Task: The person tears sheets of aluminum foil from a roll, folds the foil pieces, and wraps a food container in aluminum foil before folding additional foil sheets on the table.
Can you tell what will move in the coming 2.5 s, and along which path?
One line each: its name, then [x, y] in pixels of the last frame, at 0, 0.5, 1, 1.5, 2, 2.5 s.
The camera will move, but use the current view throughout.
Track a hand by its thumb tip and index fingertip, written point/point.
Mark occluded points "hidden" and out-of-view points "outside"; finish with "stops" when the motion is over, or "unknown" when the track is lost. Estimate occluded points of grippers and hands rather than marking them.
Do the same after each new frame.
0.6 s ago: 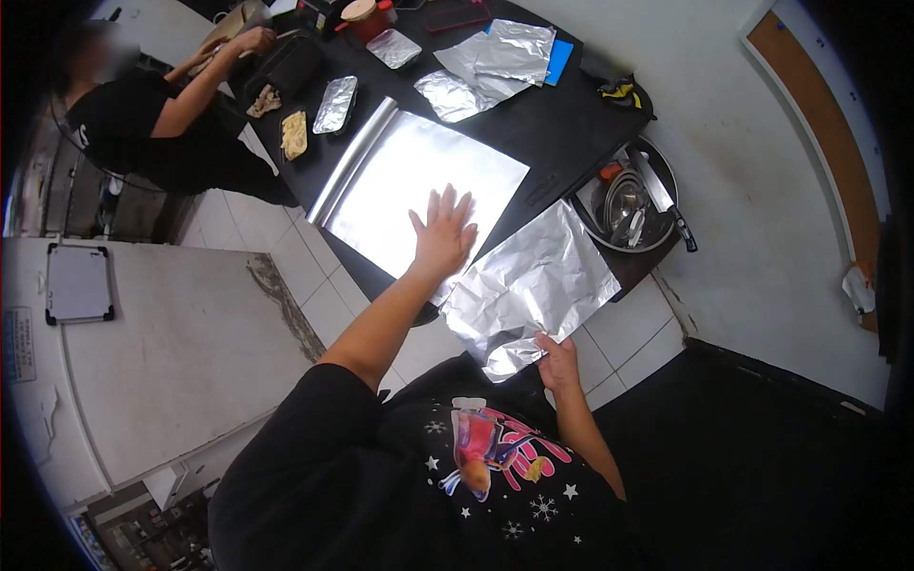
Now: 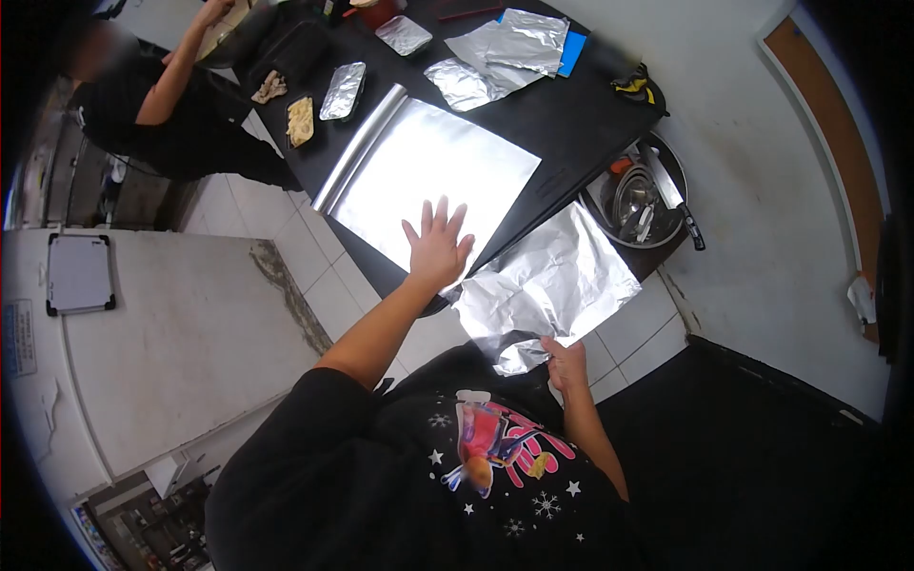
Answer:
crinkled aluminum foil sheet: [547, 288] [571, 294] [642, 236] [599, 109] [595, 98] [595, 108]
right hand: [543, 341]/[553, 322] [564, 346]/[576, 326] [639, 313]/[648, 298] [631, 157]/[630, 140] [632, 128]/[624, 115] [639, 135]/[630, 125]

